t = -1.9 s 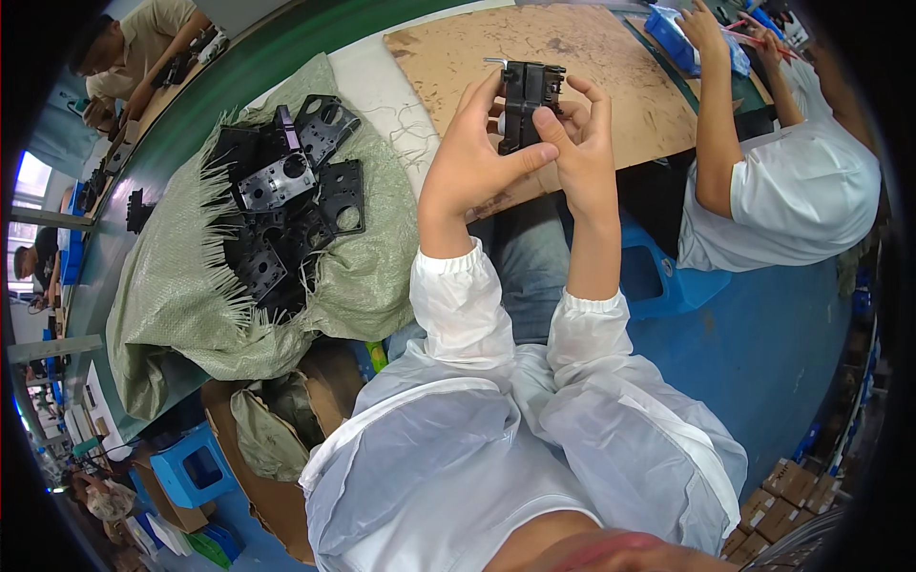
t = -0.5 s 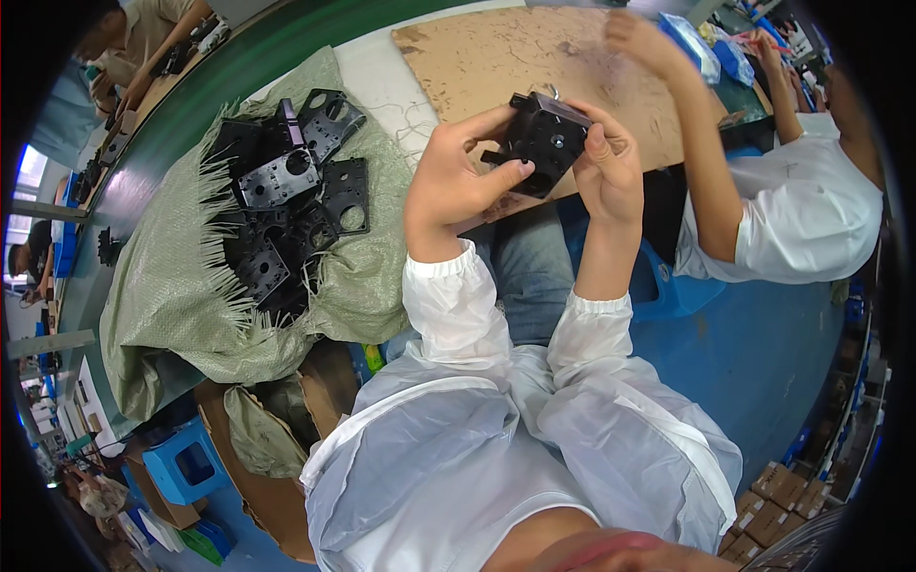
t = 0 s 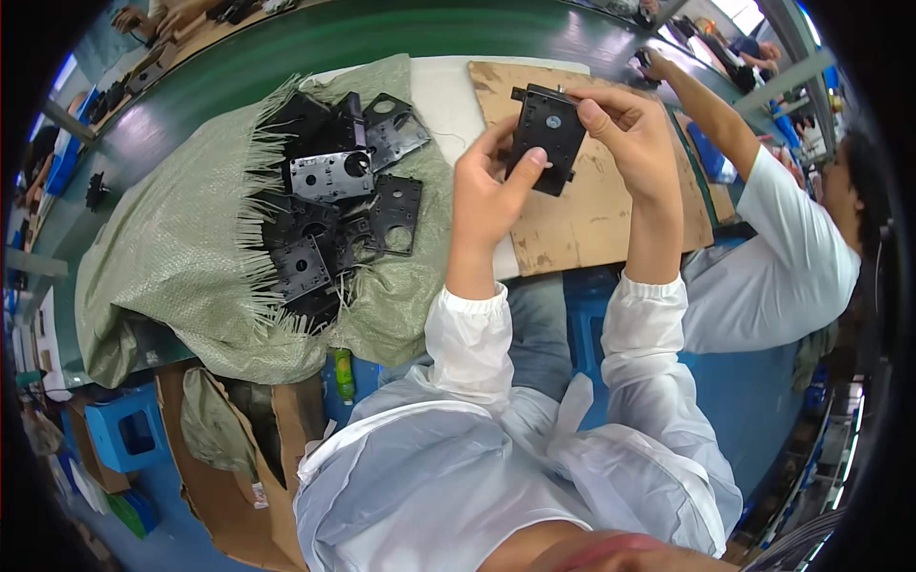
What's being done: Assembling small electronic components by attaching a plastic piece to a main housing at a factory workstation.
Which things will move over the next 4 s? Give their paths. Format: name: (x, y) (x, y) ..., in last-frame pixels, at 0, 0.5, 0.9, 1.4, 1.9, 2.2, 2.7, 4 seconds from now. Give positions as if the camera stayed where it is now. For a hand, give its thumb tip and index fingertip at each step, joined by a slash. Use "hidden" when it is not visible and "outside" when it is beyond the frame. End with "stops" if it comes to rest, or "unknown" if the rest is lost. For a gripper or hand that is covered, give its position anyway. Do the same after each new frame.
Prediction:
black gearbox with metal crank: (545, 139) (537, 141) (533, 138) (541, 145) (547, 140) (547, 139) (530, 143) (514, 35)
left hand: (543, 152)/(522, 117) (542, 157)/(517, 128) (545, 160)/(518, 132) (552, 170)/(526, 131) (538, 168)/(553, 146) (539, 167)/(559, 152) (547, 161)/(520, 128) (538, 153)/(515, 122)
right hand: (579, 107)/(568, 96) (584, 104)/(552, 95) (602, 143)/(610, 128) (583, 153)/(592, 146) (585, 162)/(593, 148) (582, 166)/(589, 148) (574, 168)/(577, 144) (511, 24)/(527, 22)

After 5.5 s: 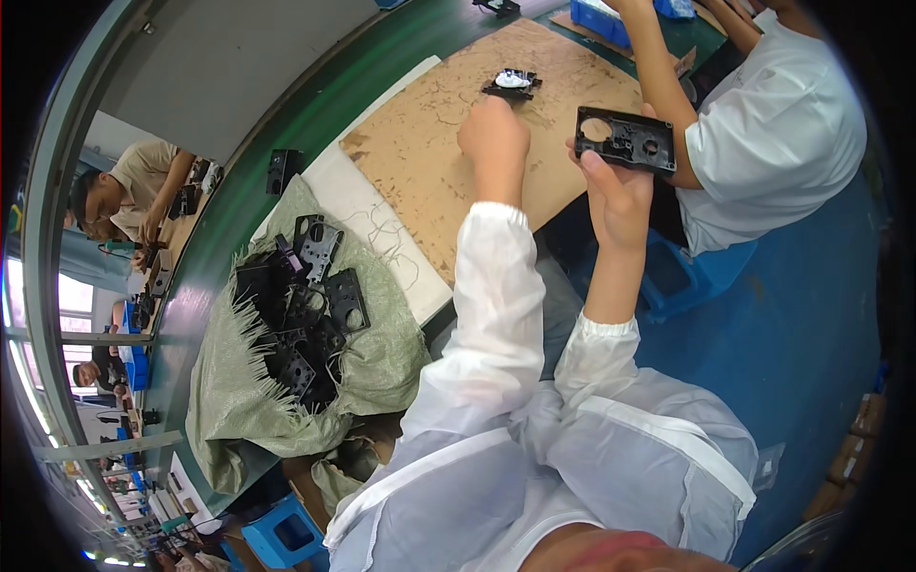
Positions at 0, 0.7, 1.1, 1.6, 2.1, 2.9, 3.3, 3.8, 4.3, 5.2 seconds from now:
black plastic cover: (625, 140) (607, 146) (467, 193) (427, 235) (410, 249) (398, 255) (397, 258) (410, 237) (405, 247) (374, 135)
black housing with white gears: (511, 86) (489, 99) (403, 239) (395, 263) (385, 266) (383, 269) (384, 270) (387, 250) (400, 234) (372, 131)
left hand: (509, 118)/(502, 122) (472, 93)/(464, 93) (355, 212)/(387, 198) (354, 221)/(381, 211) (352, 222)/(375, 216) (355, 224)/(379, 217) (362, 220)/(384, 215) (390, 211)/(403, 197) (454, 239)/(424, 200) (395, 213)/(368, 200)
right hand: (582, 163)/(634, 111) (583, 167)/(597, 117) (482, 199)/(460, 181) (452, 234)/(434, 208) (440, 249)/(425, 203) (437, 223)/(419, 218) (435, 224)/(422, 223) (439, 212)/(432, 182) (473, 179)/(455, 154) (393, 80)/(396, 71)

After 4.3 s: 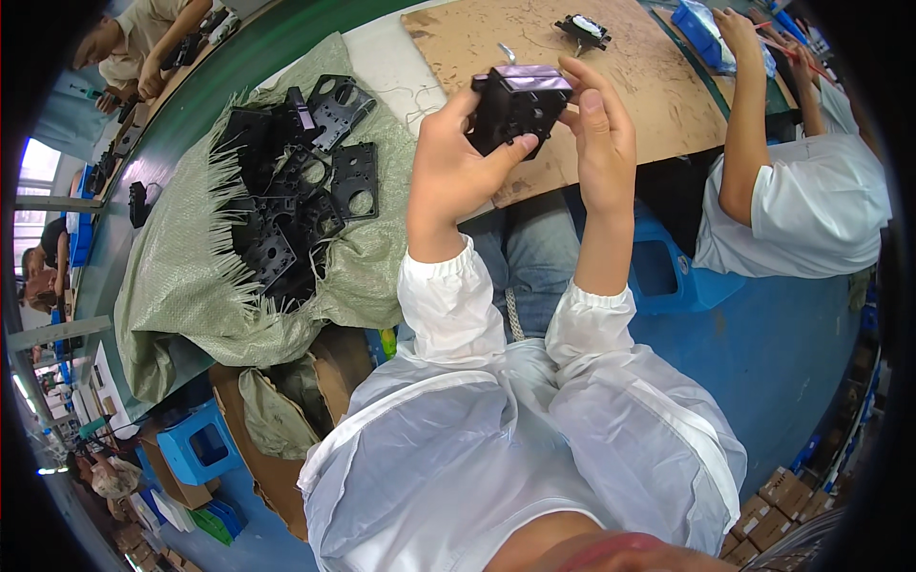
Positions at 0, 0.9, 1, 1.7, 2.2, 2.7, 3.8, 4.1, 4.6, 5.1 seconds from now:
black plastic cover: (524, 114) (493, 1) outside (309, 4) stops
black housing with white gears: (512, 100) outside outside (312, 6) stops
black plastic cover: (341, 110) (341, 110) (341, 110) (340, 115) (393, 49) (670, 79) (584, 97) (555, 111) (524, 114) (509, 115)
black housing with white gears: (582, 33) (582, 33) (582, 33) (582, 33) (582, 33) (584, 31) (493, 96) (474, 114) (472, 121) (473, 127)
left hand: (532, 142)/(512, 89) (467, 91)/(443, 65) (463, 95)/(452, 78) (465, 104)/(456, 90) (445, 100)/(442, 97) (573, 50)/(561, 48) (456, 87)/(443, 77) (436, 83)/(431, 79) (431, 79)/(432, 80) (430, 79)/(430, 82)
right hand: (588, 90)/(562, 62) outside outside (359, 80)/(334, 59) (426, 74)/(400, 30) (666, 107)/(671, 57) (604, 110)/(555, 75) (572, 121)/(532, 95) (531, 125)/(511, 91) (517, 123)/(499, 88)

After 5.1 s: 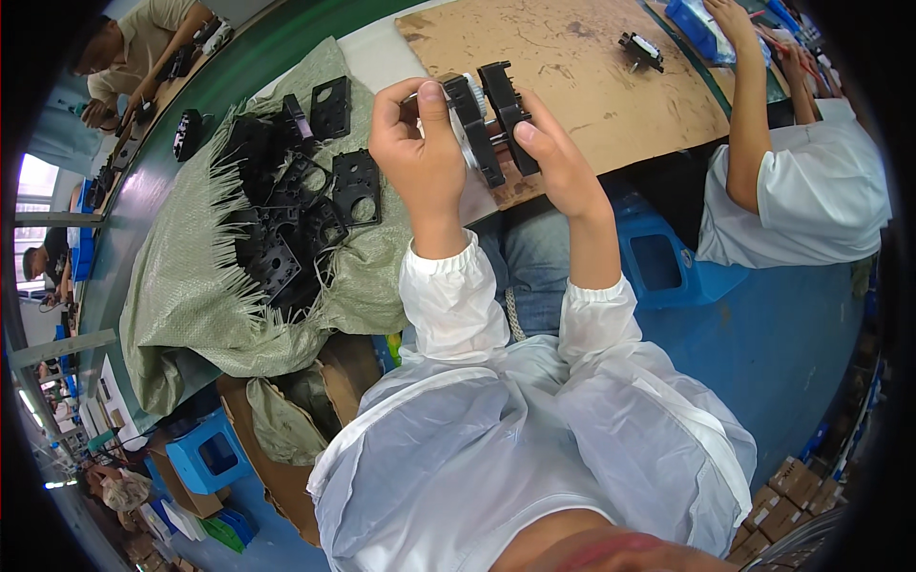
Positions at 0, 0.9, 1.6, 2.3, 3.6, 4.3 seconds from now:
black plastic cover: (510, 117) (489, 115) (494, 126) (515, 92) outside (286, 20)
black housing with white gears: (474, 130) (463, 129) (473, 130) (490, 94) outside (289, 23)
left hand: (429, 83)/(429, 87) (415, 85)/(422, 89) (440, 83)/(444, 90) (534, 119)/(496, 75) (463, 97)/(444, 75) (438, 98)/(437, 88)
right hand: (519, 125)/(499, 90) (513, 114)/(475, 109) (513, 123)/(478, 134) (563, 93)/(535, 74) outside (384, 115)/(335, 84)

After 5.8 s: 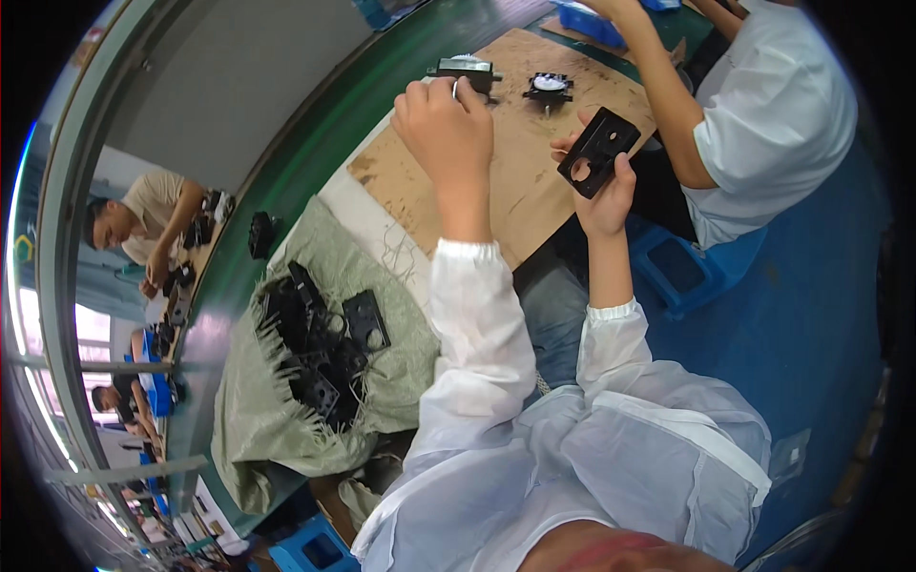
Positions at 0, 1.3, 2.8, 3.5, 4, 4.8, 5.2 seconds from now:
black plastic cover: (598, 152) (439, 243) (440, 223) (389, 248) (346, 116) (281, 211) (281, 211)
black housing with white gears: (467, 76) (422, 256) (422, 231) (383, 240) (350, 117) (283, 213) (283, 213)
black plastic cover: (365, 322) (365, 322) (365, 322) (365, 322) (365, 322) (372, 325) (370, 179)
left hand: (464, 85)/(451, 91) (385, 220)/(410, 217) (483, 238)/(456, 207) (450, 258)/(421, 220) (392, 234)/(364, 223) (384, 296)/(392, 288) (426, 233)/(439, 230)
right hand: (624, 152)/(578, 116) (462, 206)/(447, 219) (481, 177)/(459, 166) (439, 184)/(418, 167) (345, 80)/(353, 87) (385, 299)/(354, 304) (411, 196)/(392, 164)

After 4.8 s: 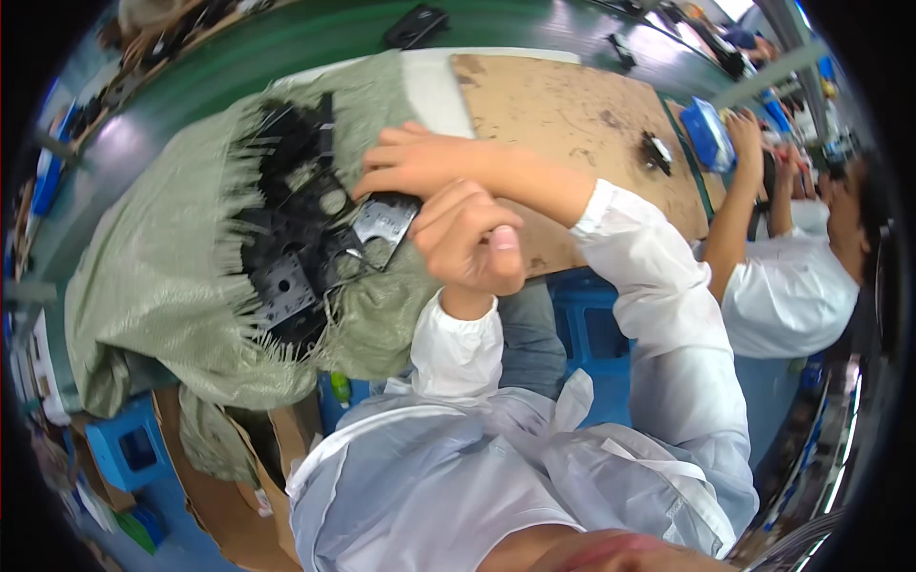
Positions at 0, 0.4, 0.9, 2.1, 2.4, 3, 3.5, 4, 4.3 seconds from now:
black plastic cover: (382, 229) (539, 95) (694, 251) (671, 224) (610, 194) (594, 193) (596, 195) (590, 204) (597, 205)
black housing with white gears: (655, 152) (655, 152) (655, 152) (647, 180) (560, 197) (557, 198) (568, 201) (567, 199) (573, 205)
left hand: (507, 221)/(508, 217) (595, 199)/(591, 201) (627, 176)/(615, 176) (637, 160)/(624, 158) (507, 130)/(532, 143) (510, 130)/(533, 152) (522, 132)/(541, 156) (537, 139)/(544, 159) (544, 145)/(548, 155)
right hand: (410, 210)/(368, 192) (549, 141)/(546, 98) (680, 266)/(684, 226) (686, 249)/(689, 215) (626, 214)/(607, 154) (601, 208)/(588, 154) (608, 209)/(589, 158) (618, 203)/(582, 161) (613, 211)/(592, 162)

